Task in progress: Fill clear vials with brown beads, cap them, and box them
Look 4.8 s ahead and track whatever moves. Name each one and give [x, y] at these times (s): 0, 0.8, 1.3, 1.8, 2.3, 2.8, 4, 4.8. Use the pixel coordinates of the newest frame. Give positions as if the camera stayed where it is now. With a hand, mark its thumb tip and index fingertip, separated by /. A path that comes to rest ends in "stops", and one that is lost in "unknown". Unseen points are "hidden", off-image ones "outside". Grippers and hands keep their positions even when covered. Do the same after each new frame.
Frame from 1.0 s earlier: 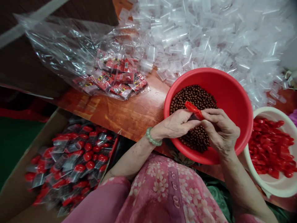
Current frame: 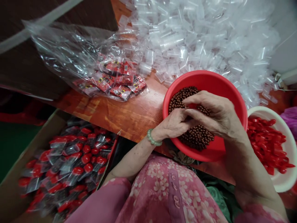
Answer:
clear plastic vial: [189, 113] [190, 111] [191, 114] [193, 117] [185, 120] hidden hidden hidden
red flip-top cap: [190, 104] [194, 104] [194, 107] [195, 110] [186, 112] hidden hidden hidden
clear plastic vial: hidden hidden hidden hidden hidden hidden [166, 98] [177, 114]
left hand: [202, 122]/[197, 124] [201, 113]/[195, 113] [203, 115]/[196, 115] [203, 117]/[199, 112] [190, 119]/[191, 102] [90, 134]/[87, 123] [175, 107]/[159, 72] [177, 113]/[184, 92]
right hand: [188, 111]/[183, 105] [184, 121]/[195, 98] [185, 122]/[193, 100] [182, 128]/[193, 102] [179, 134]/[187, 104] [186, 125]/[185, 115] [189, 122]/[184, 115] [193, 109]/[190, 114]

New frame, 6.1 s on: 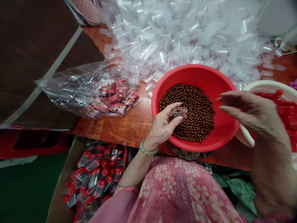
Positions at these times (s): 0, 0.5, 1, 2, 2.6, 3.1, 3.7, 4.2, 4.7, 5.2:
red flip-top cap: hidden hidden [255, 103] [197, 99] [182, 101] [176, 104] [175, 106] [175, 106] [175, 106] [173, 104]
left hand: [183, 117]/[183, 104] [187, 118]/[184, 106] [187, 120]/[184, 105] [187, 116]/[184, 106] [185, 114]/[185, 112] [184, 111]/[183, 111] [184, 112]/[181, 113] [182, 110]/[180, 112] [186, 107]/[182, 112] [180, 106]/[181, 107]

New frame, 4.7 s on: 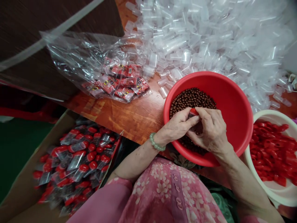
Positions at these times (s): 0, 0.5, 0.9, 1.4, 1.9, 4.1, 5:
red flip-top cap: [194, 111] [191, 109] [203, 113] [197, 112] [194, 110] hidden hidden
clear plastic vial: hidden hidden hidden hidden hidden [155, 87] [196, 107]
left hand: [207, 117]/[198, 120] [200, 113]/[198, 115] [207, 118]/[201, 118] [202, 118]/[200, 119] [206, 114]/[197, 121] [163, 87]/[158, 85] [181, 111]/[185, 105]
right hand: [186, 125]/[193, 109] [185, 127]/[191, 105] [207, 115]/[215, 99] [182, 134]/[195, 98] [186, 125]/[193, 101] unknown

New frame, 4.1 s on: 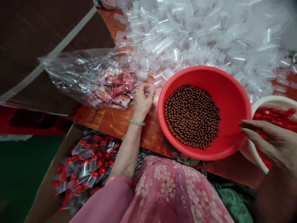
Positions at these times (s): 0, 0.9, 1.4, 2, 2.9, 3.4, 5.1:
clear plastic vial: [149, 90] [192, 104] [190, 106] [186, 109] [186, 114] [184, 113] [184, 112]
left hand: [157, 88]/[152, 88] [175, 110]/[177, 103] [166, 107]/[173, 101] [186, 116]/[187, 102] [190, 117]/[191, 117] [189, 122]/[190, 114] [184, 123]/[189, 103]

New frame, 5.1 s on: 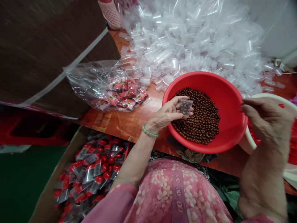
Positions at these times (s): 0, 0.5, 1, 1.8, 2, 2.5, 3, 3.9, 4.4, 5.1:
red flip-top cap: hidden hidden [249, 118] [194, 111] [194, 113] [196, 117] [194, 93] [184, 100] stops
left hand: [186, 117]/[189, 100] [185, 117]/[189, 99] [188, 114]/[190, 100] [190, 116]/[188, 99] [190, 117]/[188, 100] [192, 117]/[190, 102] [194, 114]/[194, 110] [191, 108]/[187, 110] [195, 108]/[188, 111] [194, 107]/[187, 111]

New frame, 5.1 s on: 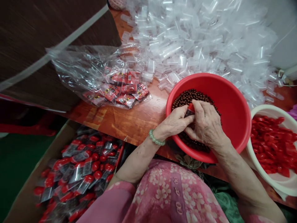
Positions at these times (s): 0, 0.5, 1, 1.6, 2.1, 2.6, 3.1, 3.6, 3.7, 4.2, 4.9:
clear plastic vial: [189, 115] [189, 116] [192, 117] [194, 117] [193, 116] [194, 115] [192, 114] [191, 115] [191, 115] [149, 132] hidden
red flip-top cap: [191, 108] [191, 110] [197, 107] [200, 110] [198, 109] [196, 106] [194, 103] [193, 105] [193, 105] [149, 122] hidden
left hand: [204, 116]/[194, 118] [204, 118]/[194, 120] [199, 113]/[200, 120] [204, 115]/[203, 123] [204, 112]/[199, 122] [205, 109]/[197, 121] [202, 108]/[200, 108] [199, 107]/[197, 111] [199, 107]/[196, 111] [153, 126]/[151, 112] [152, 97]/[155, 92]
right hand: [186, 122]/[189, 100] [185, 122]/[187, 103] [187, 127]/[193, 102] [200, 113]/[200, 105] [196, 117]/[195, 103] [186, 121]/[193, 99] [184, 120]/[193, 93] [184, 120]/[191, 99] [184, 119]/[191, 99] [179, 130]/[186, 99] [184, 118]/[187, 117]

